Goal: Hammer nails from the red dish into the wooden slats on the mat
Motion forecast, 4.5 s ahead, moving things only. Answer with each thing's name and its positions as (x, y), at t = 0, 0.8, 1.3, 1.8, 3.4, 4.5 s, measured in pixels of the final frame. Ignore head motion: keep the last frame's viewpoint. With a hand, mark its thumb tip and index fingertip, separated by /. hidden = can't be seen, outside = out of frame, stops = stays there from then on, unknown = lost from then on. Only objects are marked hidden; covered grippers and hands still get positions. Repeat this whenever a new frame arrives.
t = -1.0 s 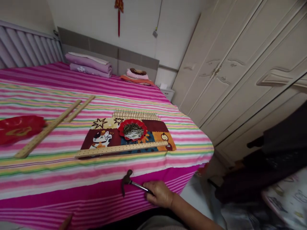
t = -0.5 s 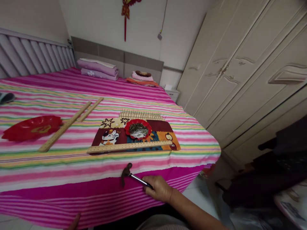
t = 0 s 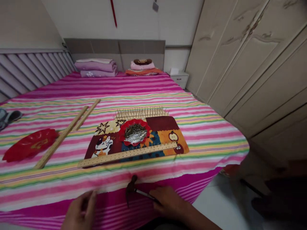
claw hammer with black grip: (143, 194) (143, 192) (141, 191) hidden hidden (155, 158)
wooden slat with rows of holes: (130, 153) (132, 153) (142, 150) stops
small metal nail: hidden hidden hidden (138, 134) (137, 147) (138, 149)
left hand: (94, 195)/(92, 193) (121, 155)/(123, 151) (130, 142)/(132, 141) (138, 137)/(138, 138) (139, 146)/(137, 147) (138, 149)/(139, 150)

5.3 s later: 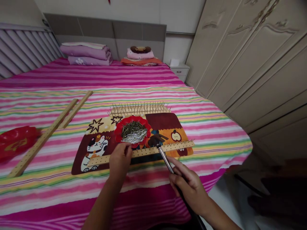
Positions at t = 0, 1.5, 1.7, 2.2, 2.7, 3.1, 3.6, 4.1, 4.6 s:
claw hammer with black grip: (169, 167) (169, 174) (170, 175) (169, 176) (167, 177) (154, 169) (158, 166) (173, 166) (171, 168)
small metal nail: hidden hidden (120, 149) (131, 150) (133, 151) (134, 152) (134, 152) hidden hidden
left hand: (131, 146)/(132, 145) (113, 153)/(115, 154) (117, 152)/(119, 151) (132, 150)/(130, 149) (134, 150)/(132, 150) (134, 151)/(133, 152) (133, 153)/(133, 152) (132, 142)/(133, 143) (131, 139)/(131, 141)
right hand: (172, 173)/(165, 156) (172, 180)/(165, 162) (172, 181)/(166, 163) (171, 182)/(165, 165) (168, 183)/(162, 165) (156, 173)/(147, 156) (160, 173)/(152, 155) (175, 173)/(169, 156) (173, 175)/(167, 159)

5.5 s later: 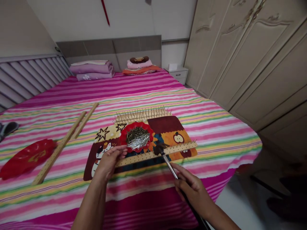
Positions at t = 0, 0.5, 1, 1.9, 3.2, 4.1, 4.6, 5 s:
claw hammer with black grip: (174, 173) (172, 175) (172, 174) (148, 171) (172, 170) (171, 173) (169, 176) (151, 173)
small metal nail: (128, 148) (131, 155) (134, 155) (135, 157) hidden hidden hidden hidden
small metal nail: hidden hidden hidden hidden (128, 148) (129, 157) stops
left hand: (125, 150)/(126, 147) (132, 154)/(131, 153) (134, 154)/(133, 153) (134, 157)/(136, 159) (130, 147)/(128, 147) (130, 157)/(128, 157) (130, 157)/(129, 158) (130, 159)/(130, 160)
right hand: (175, 179)/(169, 163) (173, 179)/(167, 164) (174, 180)/(167, 165) (151, 177)/(141, 160) (172, 175)/(167, 160) (172, 178)/(166, 163) (171, 180)/(165, 165) (153, 178)/(145, 163)

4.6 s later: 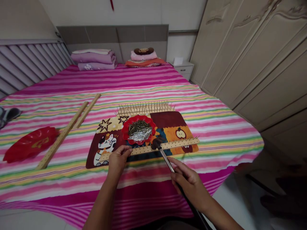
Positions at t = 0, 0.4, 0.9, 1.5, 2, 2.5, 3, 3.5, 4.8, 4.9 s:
claw hammer with black grip: (171, 168) (153, 164) (144, 163) (182, 161) (181, 163) (173, 166) (169, 167) (138, 164) (176, 161) (176, 162)
small metal nail: hidden hidden hidden hidden (135, 135) (127, 150) (128, 151) (128, 151) hidden hidden
left hand: (132, 149)/(131, 150) (132, 151)/(131, 152) (131, 151)/(131, 153) (139, 137)/(140, 139) (135, 136)/(134, 136) (128, 149)/(126, 149) (127, 151)/(127, 152) (126, 151)/(126, 154) (134, 138)/(135, 139) (133, 136)/(134, 138)
right hand: (172, 172)/(166, 158) (155, 169)/(147, 155) (147, 168)/(138, 153) (184, 165)/(179, 151) (182, 166)/(178, 152) (175, 171)/(169, 155) (171, 172)/(165, 157) (140, 169)/(131, 154) (177, 166)/(172, 152) (176, 166)/(172, 152)

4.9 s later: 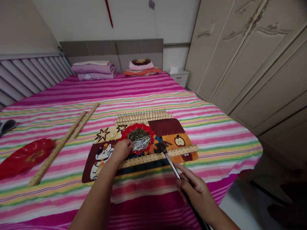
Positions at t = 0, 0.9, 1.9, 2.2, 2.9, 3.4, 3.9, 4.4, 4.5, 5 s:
claw hammer with black grip: (176, 172) (173, 176) (167, 179) (141, 176) (154, 175) (180, 171) (178, 172) (174, 174) stops
small metal nail: hidden (116, 158) (122, 162) (122, 162) (121, 163) hidden hidden hidden hidden hidden
small metal nail: hidden hidden hidden hidden hidden hidden (129, 142) (111, 162) (112, 161) (115, 163)
left hand: (132, 146)/(133, 148) (118, 158)/(116, 157) (122, 162)/(121, 163) (122, 163)/(121, 164) (120, 163)/(120, 161) (133, 147)/(135, 148) (128, 143)/(128, 141) (111, 163)/(111, 161) (113, 161)/(113, 160) (116, 161)/(113, 161)
right hand: (176, 177)/(171, 162) (173, 180)/(168, 165) (168, 186)/(162, 169) (144, 183)/(135, 167) (156, 182)/(149, 166) (181, 174)/(175, 160) (180, 176)/(174, 162) (175, 179)/(170, 164) stops

